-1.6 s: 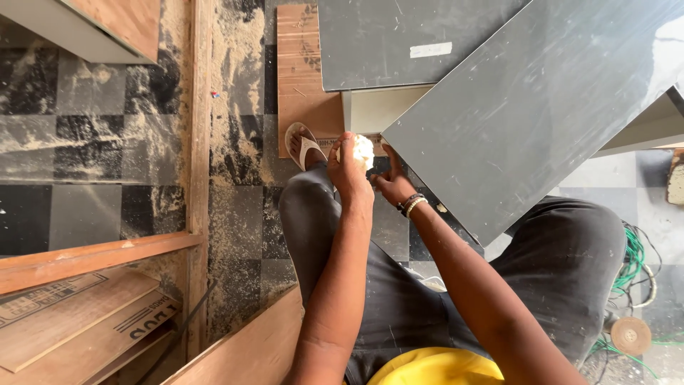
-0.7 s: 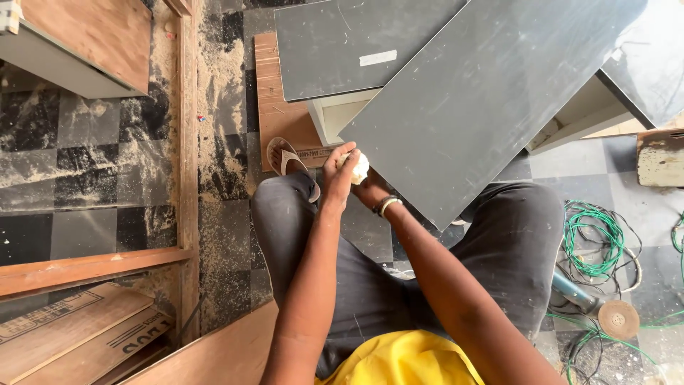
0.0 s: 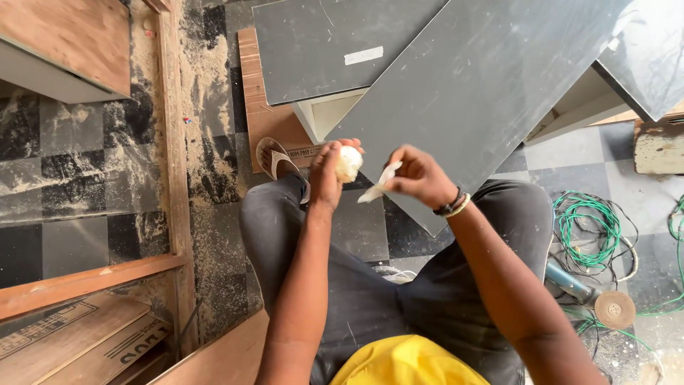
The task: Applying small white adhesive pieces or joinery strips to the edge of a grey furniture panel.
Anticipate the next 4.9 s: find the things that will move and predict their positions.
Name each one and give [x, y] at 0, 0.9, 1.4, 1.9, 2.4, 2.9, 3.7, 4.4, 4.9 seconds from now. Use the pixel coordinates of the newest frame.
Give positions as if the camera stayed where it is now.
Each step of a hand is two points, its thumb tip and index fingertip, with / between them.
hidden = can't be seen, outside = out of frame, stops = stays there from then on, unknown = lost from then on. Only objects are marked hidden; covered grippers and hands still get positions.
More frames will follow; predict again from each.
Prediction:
ball of crumpled white masking tape: [347, 163] [380, 164] [382, 166] [379, 167] [387, 167] [374, 199] [376, 176] [403, 188] [422, 225]
small strip of white masking tape: [379, 184] [402, 156] [400, 149] [380, 149] hidden hidden hidden hidden hidden
left hand: [334, 145]/[346, 144] [399, 176]/[390, 152] [402, 177]/[392, 151] [366, 158]/[372, 151] [372, 176]/[389, 161] [346, 158]/[380, 155] [382, 175]/[388, 175] [419, 205]/[410, 176] [432, 246]/[430, 220]
right hand: [389, 184]/[392, 169] [392, 165]/[405, 150] [396, 155]/[409, 147] [377, 181]/[380, 158] [399, 150]/[386, 148] [382, 177]/[367, 177] [382, 170]/[378, 155] [435, 145]/[408, 149] [434, 140]/[415, 147]

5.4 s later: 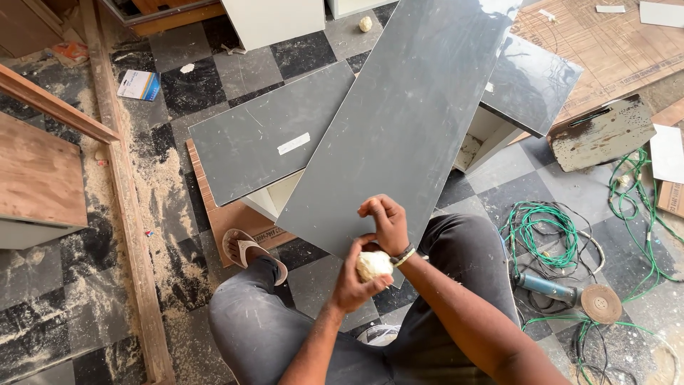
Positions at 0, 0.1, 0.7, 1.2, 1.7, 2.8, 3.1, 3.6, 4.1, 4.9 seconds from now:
ball of crumpled white masking tape: [374, 265] [380, 268] [344, 243] [346, 254] [332, 256] [340, 234] [341, 250] [340, 257] [341, 259] [344, 244]
left hand: [390, 279]/[379, 238] [397, 283]/[384, 237] [330, 244]/[346, 227] [336, 255]/[348, 225] [307, 236]/[334, 235] [325, 236]/[339, 224] [316, 235]/[348, 230] [342, 253]/[351, 239] [340, 252]/[348, 242] [335, 247]/[356, 237]
right hand: [372, 200]/[364, 208] [379, 195]/[370, 204] [350, 228]/[338, 227] [344, 231]/[331, 237] [334, 248]/[320, 223] [348, 226]/[335, 213] [334, 266]/[322, 233] [338, 278]/[320, 242] [340, 279]/[318, 245] [345, 239]/[326, 228]

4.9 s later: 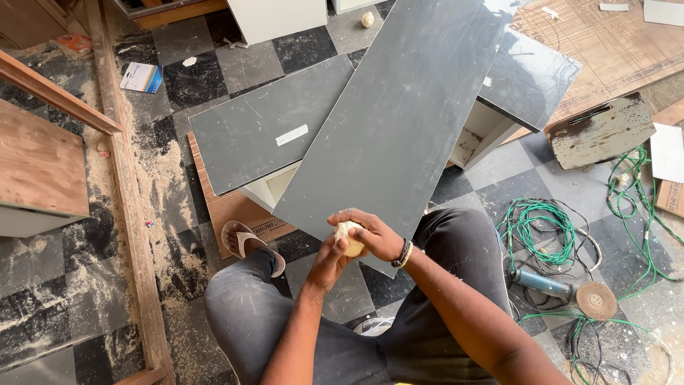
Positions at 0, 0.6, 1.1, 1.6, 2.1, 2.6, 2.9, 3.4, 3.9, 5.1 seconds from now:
ball of crumpled white masking tape: [349, 238] [351, 253] [341, 246] [340, 243] [338, 234] [337, 235] [346, 225] [344, 238] [346, 236] [340, 233]
left hand: [341, 241]/[361, 232] [337, 243]/[357, 239] [319, 236]/[345, 224] [343, 242]/[348, 226] [335, 228]/[345, 225] [314, 229]/[335, 220] [337, 229]/[344, 212] [325, 230]/[351, 228] [336, 237]/[356, 237] [314, 237]/[352, 228]
right hand: [350, 233]/[332, 221] [346, 231]/[333, 243] [341, 227]/[331, 234] [345, 232]/[328, 217] [329, 237]/[334, 214] [330, 243]/[330, 212] [347, 218]/[344, 199] [348, 235]/[330, 221] [345, 243]/[331, 223] [339, 237]/[330, 222]

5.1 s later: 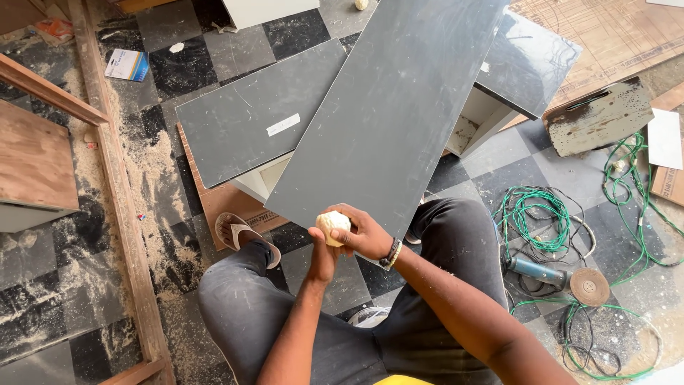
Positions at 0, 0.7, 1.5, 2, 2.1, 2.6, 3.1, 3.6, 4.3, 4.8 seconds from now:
ball of crumpled white masking tape: [333, 228] [340, 225] [344, 225] [343, 224] [344, 223] [336, 222] [334, 228] [341, 230] [339, 229] [278, 225]
left hand: [307, 232]/[346, 222] [337, 241]/[352, 226] [335, 233]/[353, 228] [335, 230]/[351, 224] [336, 230]/[352, 227] [316, 229]/[347, 214] [333, 232]/[338, 208] [339, 233]/[350, 229] [346, 223]/[349, 221] [253, 226]/[279, 211]
right hand: [332, 233]/[324, 217] [339, 228]/[329, 217] [339, 244]/[325, 214] [332, 229]/[332, 227] [331, 229]/[333, 226] [342, 217]/[330, 211] [340, 221]/[329, 211] [336, 244]/[325, 216] [337, 225]/[327, 219] [350, 205]/[343, 198]

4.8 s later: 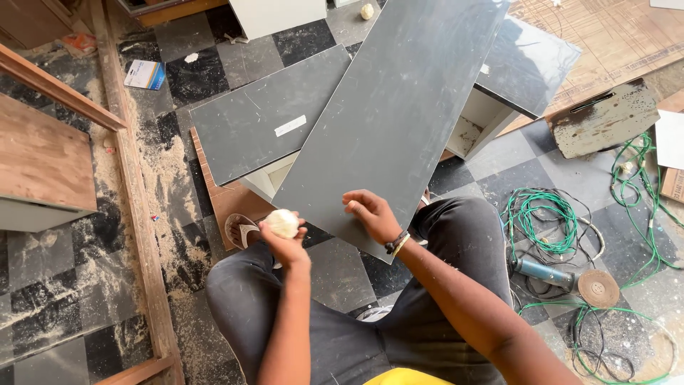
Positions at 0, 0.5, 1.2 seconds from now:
left hand: [258, 224]/[283, 210] [268, 225]/[260, 228] [268, 221]/[274, 220]

